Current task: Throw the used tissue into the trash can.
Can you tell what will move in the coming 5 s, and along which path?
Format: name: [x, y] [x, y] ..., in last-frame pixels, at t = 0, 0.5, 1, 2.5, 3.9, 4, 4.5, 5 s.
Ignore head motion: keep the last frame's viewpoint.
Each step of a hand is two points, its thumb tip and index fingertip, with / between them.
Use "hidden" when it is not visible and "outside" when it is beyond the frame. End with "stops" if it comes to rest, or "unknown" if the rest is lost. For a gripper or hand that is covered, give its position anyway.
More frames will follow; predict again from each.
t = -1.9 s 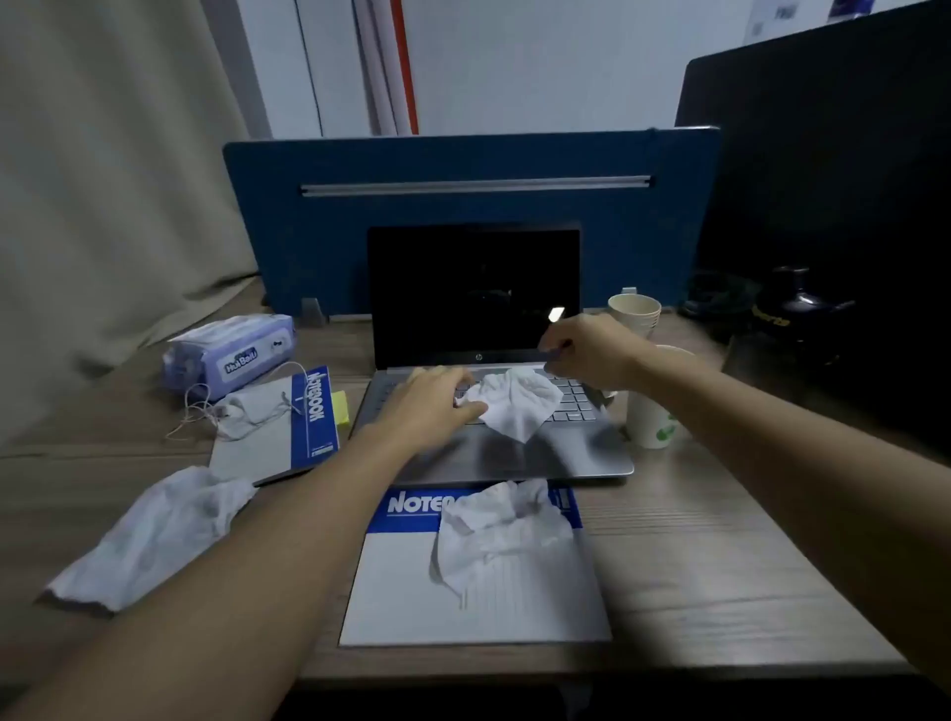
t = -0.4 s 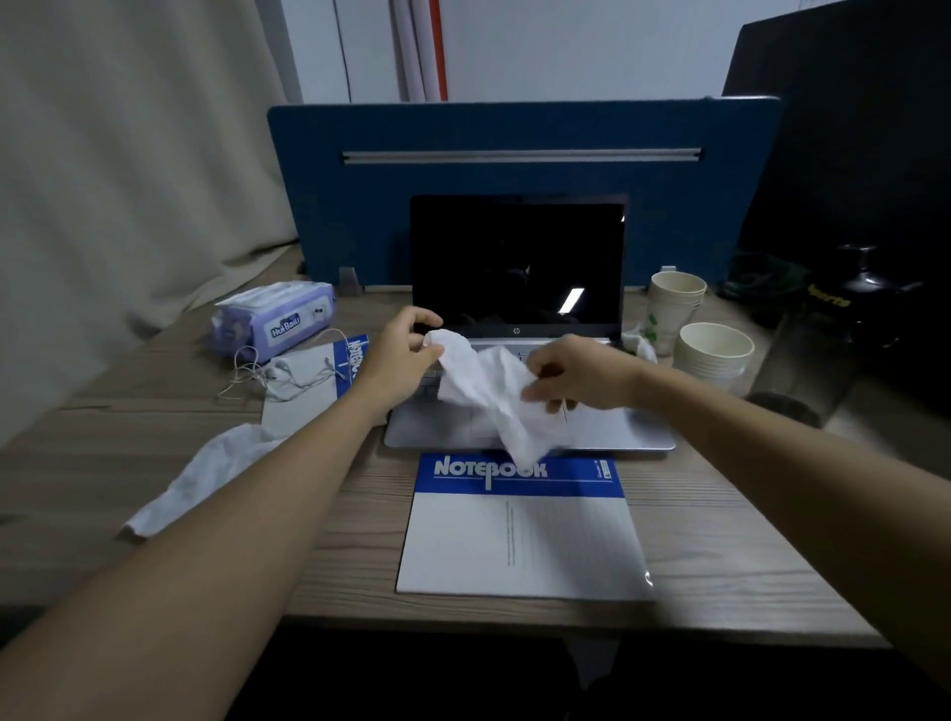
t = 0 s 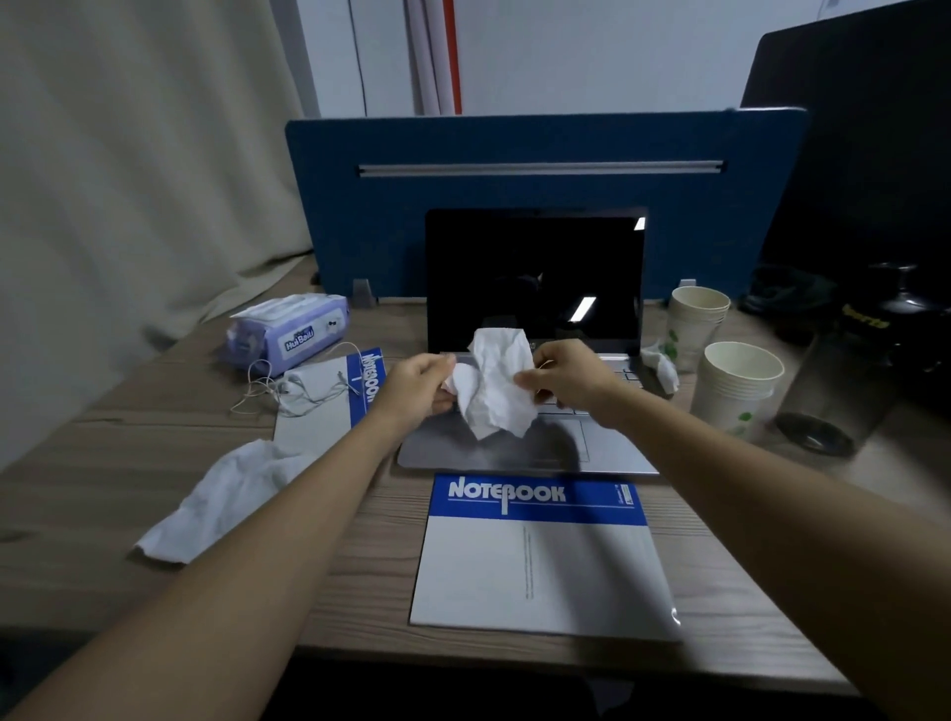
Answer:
crumpled white tissue: [464, 387] [483, 373] [487, 361] [375, 353] [340, 367] [370, 351] [508, 406] [655, 435]
large white tissue: [223, 498] [223, 498] [223, 498] [223, 498] [347, 418] [374, 420] hidden hidden
left hand: [453, 360]/[461, 366] [473, 373]/[465, 351] [470, 357]/[458, 349] [358, 339]/[340, 340] [348, 364]/[335, 342] [376, 356]/[370, 338] [489, 388]/[489, 332] [625, 405]/[617, 349]
right hand: [518, 375]/[526, 379] [536, 363]/[532, 370] [642, 380]/[647, 376] [444, 403]/[409, 388] [376, 360]/[379, 362] [397, 351]/[405, 351] [505, 348]/[533, 333] [652, 374]/[634, 380]

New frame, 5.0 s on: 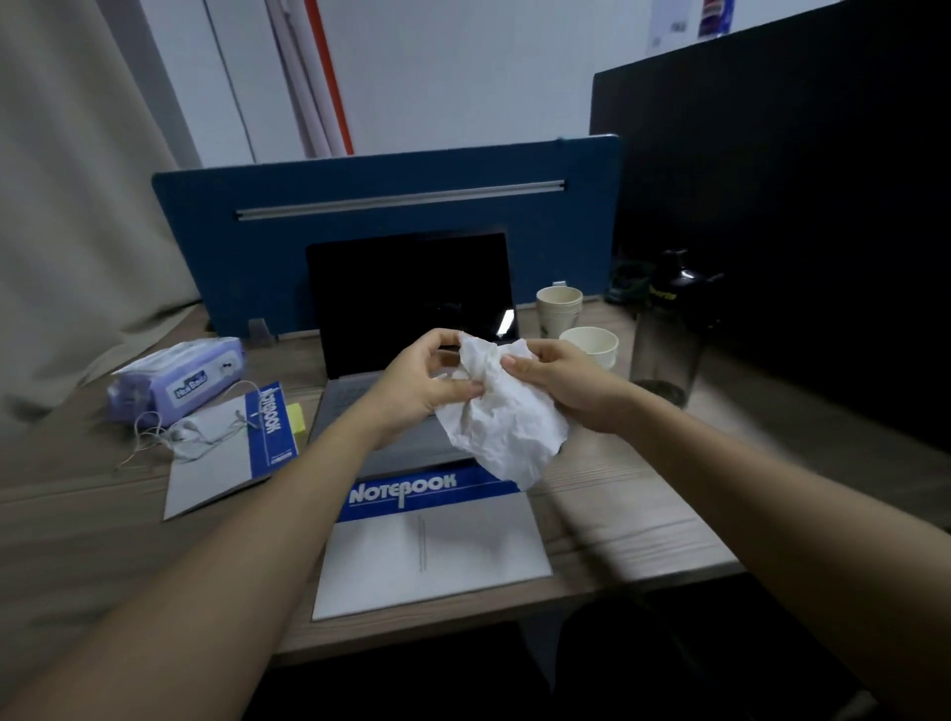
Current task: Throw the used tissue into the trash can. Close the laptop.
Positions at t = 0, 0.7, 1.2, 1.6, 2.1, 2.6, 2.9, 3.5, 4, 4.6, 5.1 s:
crumpled white tissue: [502, 409] [850, 542] outside outside outside outside outside outside hidden hidden hidden
stack of white paper cups: [590, 349] [590, 349] [590, 349] [590, 349] [590, 349] [590, 349] [590, 349] [590, 349] [590, 349] [582, 371] [570, 256]
left hand: [485, 390]/[475, 345] [786, 496]/[753, 467] [899, 685]/[866, 651] outside/[834, 700] outside outside outside/[814, 708] [853, 578]/[863, 577] [620, 418]/[623, 414] [502, 356]/[502, 349] [450, 327]/[452, 320]
right hand: [502, 360]/[494, 369] [800, 469]/[772, 466] [921, 658]/[901, 648] outside/[885, 713] outside outside outside [886, 530]/[892, 542] [721, 400]/[722, 404] [589, 374]/[587, 352] [575, 265]/[592, 265]

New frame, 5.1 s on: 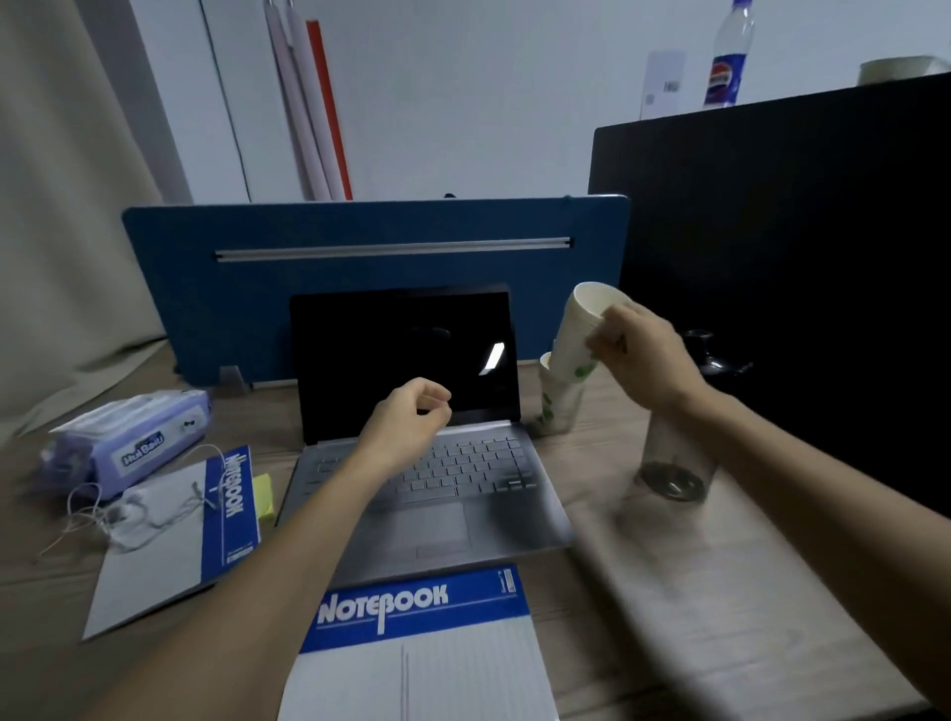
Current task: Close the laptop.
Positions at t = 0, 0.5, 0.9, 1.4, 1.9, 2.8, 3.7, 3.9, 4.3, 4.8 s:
stack of white paper cups: [584, 330] [566, 330] [562, 334] [559, 343] [563, 365] stops
silver HP laptop: [416, 439] [416, 439] [416, 425] [413, 428] [427, 459] [421, 490] [416, 419] [418, 411] stops
left hand: [447, 403]/[450, 394] [412, 306]/[411, 267] [416, 301]/[400, 283] [416, 310]/[403, 293] [418, 378]/[405, 364] [416, 568]/[420, 508] [398, 459]/[412, 422] [396, 449]/[414, 413] [402, 443]/[411, 408] [382, 460]/[386, 433]
right hand: [591, 343]/[611, 346] [567, 323]/[580, 322] [564, 327]/[574, 323] [557, 337]/[566, 334] [574, 349]/[574, 335] [499, 539]/[485, 494] [485, 457]/[466, 429] [486, 447]/[468, 424] [483, 444]/[467, 419] [467, 451]/[463, 427]

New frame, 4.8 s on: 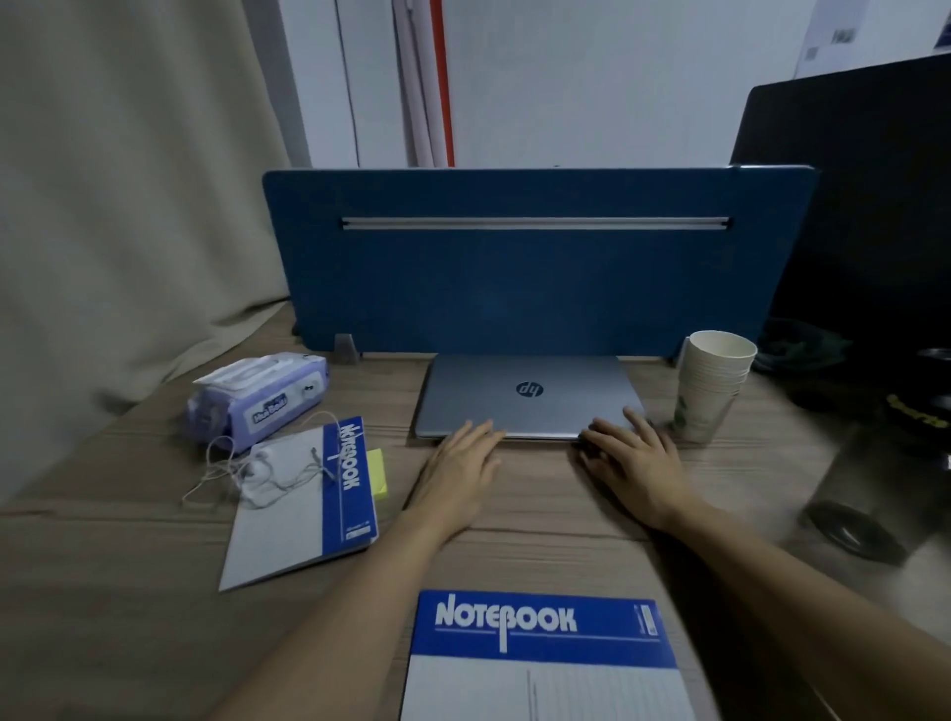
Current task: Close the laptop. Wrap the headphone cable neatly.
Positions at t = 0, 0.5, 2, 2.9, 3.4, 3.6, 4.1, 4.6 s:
white wired earphones: [256, 471] [256, 471] [401, 402] [519, 379] [440, 441] [484, 482] [486, 457] [523, 469]
left hand: [497, 452]/[501, 422] [407, 475]/[418, 446] [339, 410]/[324, 432] [344, 395]/[336, 420] [383, 400]/[392, 425] [442, 415]/[449, 442] [442, 428]/[443, 460] [396, 460]/[413, 455]
right hand: [589, 454]/[583, 426] [482, 474]/[473, 450] [520, 376]/[521, 399] [725, 349]/[721, 366] [620, 382]/[621, 365] [517, 404]/[519, 355] [547, 389]/[536, 411] [587, 344]/[576, 361]

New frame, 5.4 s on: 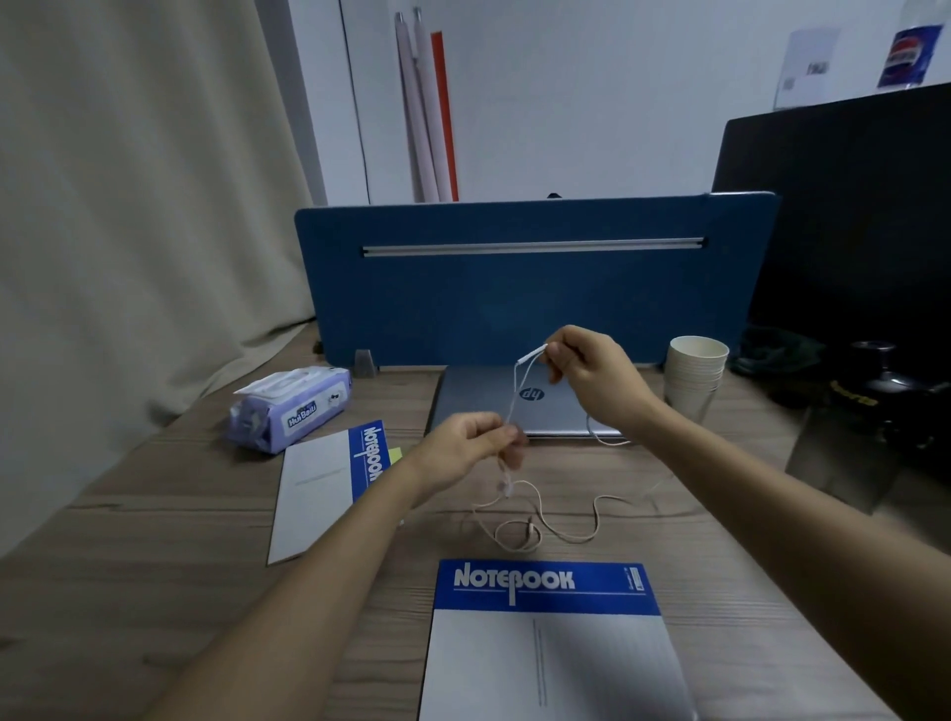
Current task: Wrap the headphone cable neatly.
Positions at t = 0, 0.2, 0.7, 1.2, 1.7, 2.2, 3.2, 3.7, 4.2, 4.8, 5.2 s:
white wired earphones: [520, 453] [518, 453] [495, 451] [515, 482] [506, 466] [475, 442] [501, 474] [475, 445] [485, 476] [491, 451] [456, 427]
left hand: [515, 430]/[522, 442] [510, 424]/[503, 458] [467, 354]/[479, 329] [498, 440]/[517, 454] [473, 371]/[521, 453] [399, 357]/[475, 367] [510, 430]/[522, 461] [473, 401]/[479, 372] [490, 413]/[512, 473] [485, 411]/[486, 415] [454, 396]/[471, 369]
right hand: [555, 346]/[546, 364] [573, 334]/[563, 353] [508, 461]/[500, 474] [513, 436]/[519, 444] [525, 409]/[529, 423] [512, 472]/[506, 484] [527, 421]/[524, 431] [505, 479]/[491, 485] [499, 459]/[505, 480] [516, 420]/[511, 444] [499, 489]/[488, 503]

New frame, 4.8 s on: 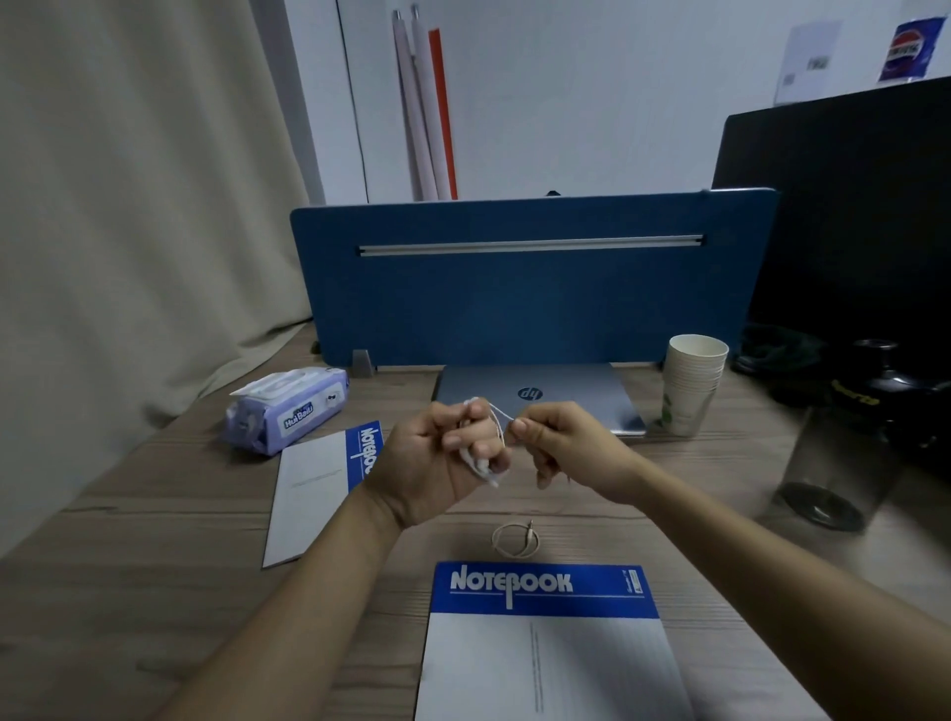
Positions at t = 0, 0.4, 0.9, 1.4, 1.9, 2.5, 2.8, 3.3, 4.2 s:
white wired earphones: [487, 453] [453, 428] [500, 468] [460, 422] [460, 444] [464, 447] [453, 423] [459, 443] [482, 496]
left hand: [481, 413]/[482, 417] [451, 397]/[467, 369] [499, 441]/[494, 505] [428, 385]/[442, 377] [469, 438]/[481, 472] [409, 384]/[446, 467] [370, 353]/[444, 385] [442, 390]/[490, 432] [498, 434]/[514, 499]
right hand: [514, 421]/[508, 446] [497, 491]/[486, 505] [504, 448]/[513, 462] [500, 464]/[485, 477] [490, 476]/[486, 490] [518, 417]/[522, 429] [497, 457]/[485, 467] [495, 467]/[492, 471] [484, 485]/[489, 475]

